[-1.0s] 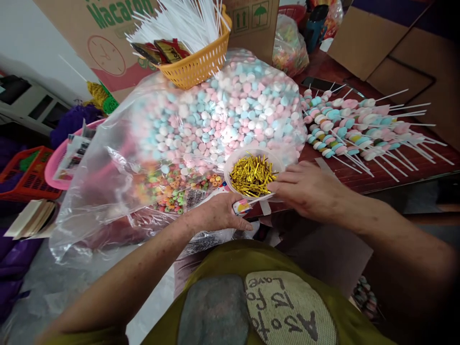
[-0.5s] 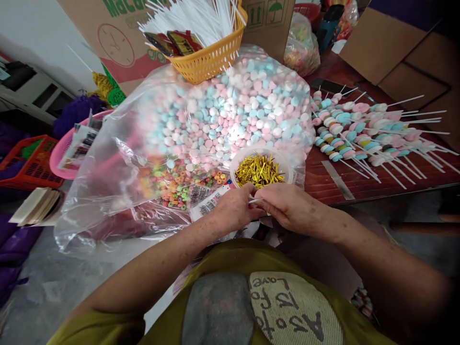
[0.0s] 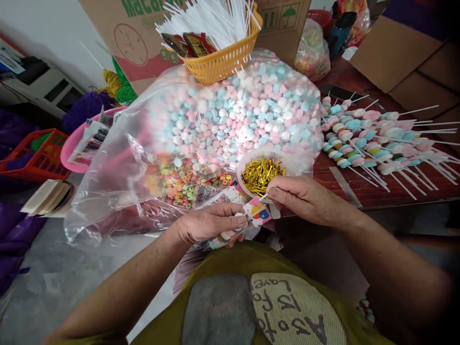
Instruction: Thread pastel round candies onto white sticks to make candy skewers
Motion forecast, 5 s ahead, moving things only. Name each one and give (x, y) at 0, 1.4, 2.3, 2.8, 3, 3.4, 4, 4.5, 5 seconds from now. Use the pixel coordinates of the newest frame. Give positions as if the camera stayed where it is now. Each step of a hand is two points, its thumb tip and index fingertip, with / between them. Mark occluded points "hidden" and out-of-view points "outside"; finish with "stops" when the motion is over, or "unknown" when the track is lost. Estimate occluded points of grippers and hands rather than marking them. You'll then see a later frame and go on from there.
pastel candy skewer: (234, 228) (225, 204) (239, 196) (242, 196) (244, 197) (239, 201) (245, 194) (239, 204) (239, 201)
clear printed candy wrapper: (239, 223) (224, 206) (237, 200) (242, 201) (243, 202) (237, 206) (243, 203) (237, 207) (238, 205)
gold twist tie: hidden hidden (262, 172) (252, 176) (255, 172) (254, 180) (250, 182) (250, 185) (252, 179)
left hand: (250, 219)/(248, 227) (229, 203)/(230, 204) (249, 186)/(246, 187) (253, 181)/(246, 179) (254, 182)/(247, 178) (253, 187)/(246, 186) (253, 182)/(251, 181) (250, 182)/(250, 188) (257, 179)/(255, 180)
right hand: (268, 190)/(279, 205) (254, 181)/(253, 187) (261, 175)/(263, 180) (255, 173)/(261, 179) (260, 169)/(262, 172) (267, 169)/(264, 171) (256, 187)/(259, 199) (244, 186)/(257, 195) (246, 185)/(254, 189)

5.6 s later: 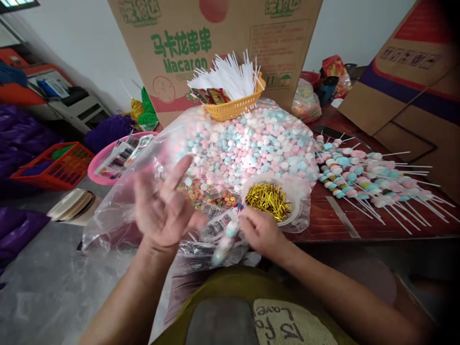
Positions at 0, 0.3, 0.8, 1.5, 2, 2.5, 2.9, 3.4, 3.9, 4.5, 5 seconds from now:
pastel candy skewer: (229, 236) (233, 200) (257, 189) (290, 202) hidden hidden hidden hidden hidden hidden hidden
clear printed candy wrapper: (227, 241) (234, 195) (258, 187) (291, 200) hidden hidden hidden hidden hidden hidden hidden
pastel candy skewer with orange ring: hidden hidden hidden hidden hidden hidden hidden hidden (322, 182) (286, 209) (280, 212)
clear printed candy wrapper: hidden hidden hidden (229, 222) (229, 217) (220, 213) (265, 210) (271, 198) (258, 198) (254, 210) (259, 212)
left hand: (176, 178)/(218, 190) (235, 210)/(251, 220) (260, 212)/(264, 224) (282, 227)/(276, 235) (231, 216)/(225, 210) (218, 210)/(224, 210) (255, 213)/(253, 219) (258, 206)/(259, 213) (244, 204)/(250, 204) (245, 211)/(251, 207) (255, 215)/(255, 206)
right hand: (242, 216)/(246, 228) (232, 222)/(238, 233) (257, 220)/(263, 235) (277, 220)/(275, 225) unknown

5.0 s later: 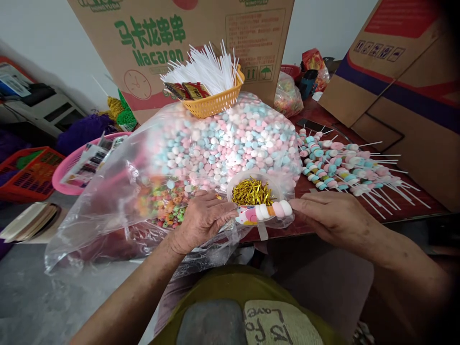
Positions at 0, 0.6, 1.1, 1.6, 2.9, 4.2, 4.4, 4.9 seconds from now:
pastel candy skewer with orange ring: (262, 212) (262, 220) (255, 216) (250, 216) (253, 217) (256, 225) (258, 220) (256, 220)
clear printed candy wrapper: (234, 218) (238, 226) (244, 220) (230, 216) (238, 218) (242, 228) (240, 220) (235, 217)
left hand: (236, 218)/(237, 208) (256, 248)/(247, 229) (260, 248)/(259, 208) (232, 219)/(227, 214) (249, 226)/(239, 216) (244, 249)/(244, 239) (241, 225)/(237, 218) (236, 210)/(223, 211)
right hand: (304, 210)/(295, 216) (295, 213)/(288, 216) (277, 217)/(273, 217) (286, 217)/(285, 223) (290, 220)/(285, 224) (292, 228)/(282, 226) (293, 226)/(286, 228) unknown

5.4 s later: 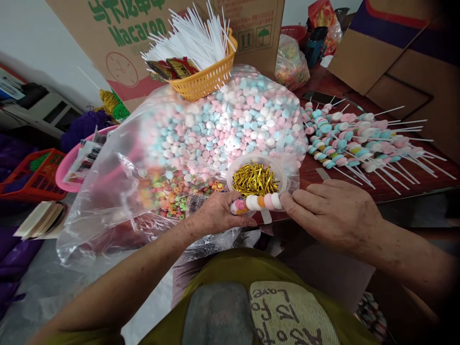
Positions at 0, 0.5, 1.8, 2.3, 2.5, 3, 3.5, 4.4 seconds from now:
pastel candy skewer with orange ring: (254, 203) (250, 209) (248, 207) (251, 211) (249, 217) (251, 208) (251, 220) (248, 218)
clear printed candy wrapper: (234, 207) (234, 213) (236, 213) (233, 219) (231, 221) (230, 211) (235, 225) (236, 220)
left hand: (254, 222)/(245, 211) (256, 242)/(246, 228) (256, 244)/(267, 192) (260, 234)/(269, 181) (230, 240)/(243, 223) (236, 221)/(235, 214) (251, 257)/(242, 243) (254, 249)/(257, 227)
right hand: (291, 205)/(282, 201) (288, 204)/(278, 201) (286, 203)/(280, 205) (271, 216)/(266, 216) (284, 212)/(272, 211) (288, 206)/(283, 207) (293, 226)/(278, 216) (282, 220)/(273, 216)

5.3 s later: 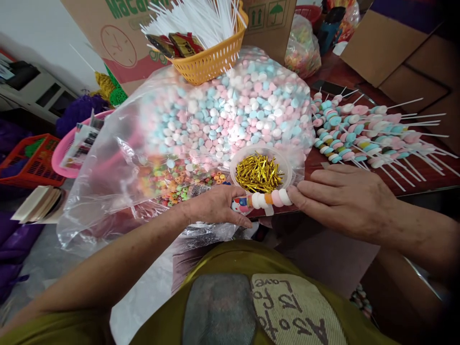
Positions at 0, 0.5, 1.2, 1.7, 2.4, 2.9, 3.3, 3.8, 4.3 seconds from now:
pastel candy skewer with orange ring: (259, 200) (252, 211) (252, 207) (252, 203) (243, 195) (241, 205) (239, 224) (233, 211) (211, 243)
clear printed candy wrapper: (238, 203) (234, 214) (239, 203) (248, 203) (241, 196) (237, 208) (238, 227) (231, 216) (208, 246)
left hand: (254, 228)/(250, 211) (247, 247)/(241, 232) (253, 226)/(253, 214) (263, 227)/(270, 197) (257, 215)/(256, 208) (245, 196)/(252, 197) (251, 207)/(250, 218) (241, 207)/(242, 215) (232, 232)/(227, 243)
right hand: (303, 197)/(294, 197) (295, 223)/(282, 214) (292, 218)/(282, 215) (276, 201)/(272, 205) (278, 185)/(271, 186) (275, 179)/(281, 189) (258, 176)/(264, 184) (234, 198)/(238, 205) (234, 228)/(225, 225)

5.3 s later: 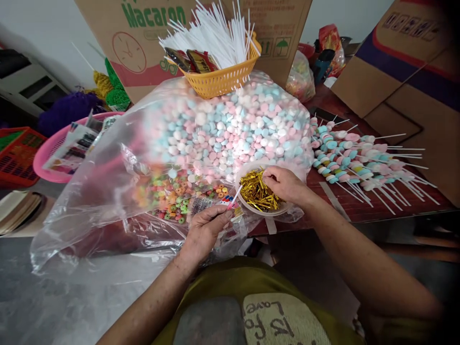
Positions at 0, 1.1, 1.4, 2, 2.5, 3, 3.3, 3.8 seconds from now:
pastel candy skewer with orange ring: (224, 215) (247, 206) (246, 206) (249, 203) (246, 210) (246, 213) (255, 236) (241, 223)
clear printed candy wrapper: (223, 217) (246, 213) (245, 213) (248, 211) (245, 218) (244, 221) (254, 243) (240, 231)
gold twist tie: hidden hidden hidden (260, 188) (252, 189) (250, 197) (257, 215) (245, 204)
left hand: (233, 213)/(233, 214) (261, 190)/(256, 190) (263, 189)/(258, 188) (265, 186)/(259, 188) (259, 195)/(253, 205) (255, 201)/(250, 212) (261, 216)/(259, 208) (249, 200)/(244, 200)
right hand: (264, 181)/(264, 185) (271, 176)/(271, 180) (272, 180)/(266, 178) (262, 193)/(259, 194) (255, 194)/(260, 203) (253, 201)/(248, 196) (256, 219)/(257, 228) (251, 205)/(249, 216)

